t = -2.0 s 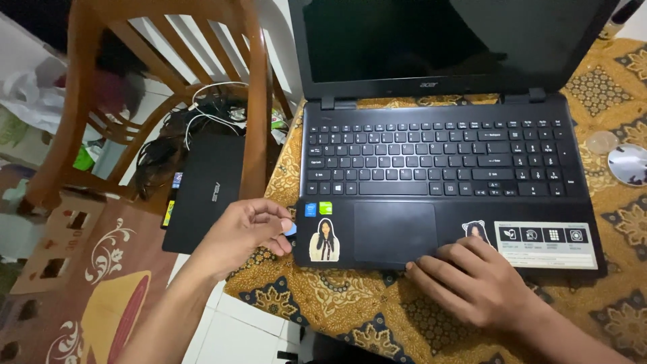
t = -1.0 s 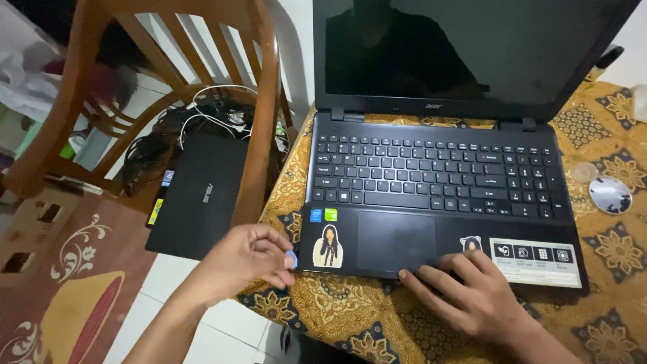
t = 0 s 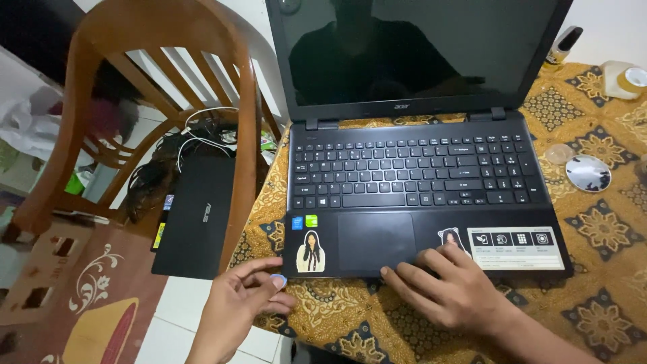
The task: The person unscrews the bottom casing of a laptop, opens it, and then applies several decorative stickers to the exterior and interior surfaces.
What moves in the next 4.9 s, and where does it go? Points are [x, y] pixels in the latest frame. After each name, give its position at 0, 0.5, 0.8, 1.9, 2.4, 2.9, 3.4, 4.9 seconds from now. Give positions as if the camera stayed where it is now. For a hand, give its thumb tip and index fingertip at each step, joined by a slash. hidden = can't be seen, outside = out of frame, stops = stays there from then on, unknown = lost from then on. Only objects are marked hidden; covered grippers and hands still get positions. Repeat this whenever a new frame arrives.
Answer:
small blue plastic pry pick: [278, 280] [279, 280] [281, 281] [280, 278] [279, 254] [280, 235] [280, 245] [279, 240]
left hand: [281, 279]/[284, 257] [283, 277]/[285, 258] [283, 279]/[285, 259] [284, 278]/[285, 261] [282, 256]/[287, 246] [285, 236]/[283, 227] [281, 241]/[283, 238] [282, 235]/[283, 232]

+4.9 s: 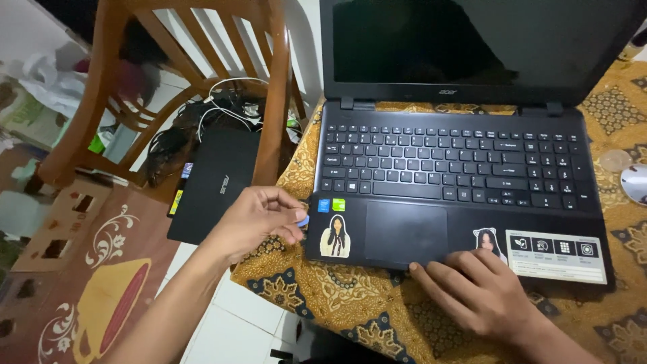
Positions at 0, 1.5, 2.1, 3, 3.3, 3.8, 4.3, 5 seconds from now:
small blue plastic pry pick: [302, 220] [306, 193] [305, 198] [302, 197] [302, 197] [303, 196] [306, 195] [306, 203]
left hand: [306, 216]/[306, 212] [309, 193]/[310, 189] [309, 195]/[309, 190] [304, 195]/[305, 191] [304, 194]/[307, 188] [303, 197]/[304, 188] [307, 199]/[309, 186] [309, 201]/[296, 187]

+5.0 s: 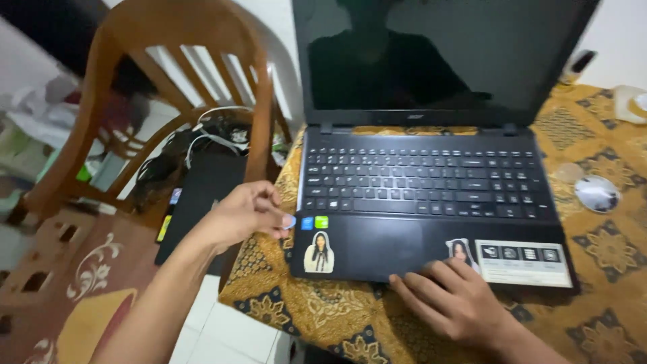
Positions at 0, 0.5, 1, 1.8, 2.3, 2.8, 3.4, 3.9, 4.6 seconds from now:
small blue plastic pry pick: [290, 222] [290, 212] [286, 213] [365, 265] [433, 267] [471, 245] [460, 220] [300, 160] [277, 224]
left hand: [293, 221]/[281, 208] [292, 208]/[263, 192] [288, 206]/[255, 203] [361, 261]/[361, 253] [427, 262]/[420, 252] [473, 241]/[466, 238] [371, 188]/[369, 166] [319, 273]/[291, 234] [310, 273]/[282, 270]
right hand: [407, 291]/[394, 276] [402, 321]/[392, 276] [401, 315]/[398, 278] [398, 286]/[400, 270] [434, 279]/[436, 260] [484, 239]/[465, 246] [463, 222]/[455, 213] [304, 161]/[299, 160] [272, 223]/[278, 229]

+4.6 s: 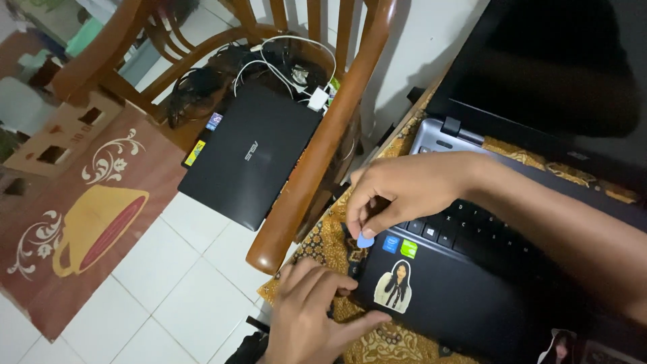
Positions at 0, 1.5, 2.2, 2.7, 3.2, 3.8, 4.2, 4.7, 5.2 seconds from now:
small blue plastic pry pick: [365, 240] [368, 236] [380, 198] [372, 222] [392, 167] [402, 144] [413, 114] [466, 113] hidden
left hand: [389, 313]/[350, 289] [374, 288]/[352, 304] [375, 287]/[351, 300] [372, 285]/[348, 301] [374, 287]/[348, 302] [379, 269]/[355, 270] [415, 193]/[397, 173] [434, 148]/[421, 128] [417, 139]/[422, 120]
right hand: [362, 238]/[363, 244] [367, 233]/[360, 243] [378, 201]/[369, 207] [374, 219]/[366, 223] [394, 168]/[383, 174] [405, 142]/[395, 149] [408, 110]/[405, 118] [472, 107]/[456, 103] [449, 112]/[444, 107]

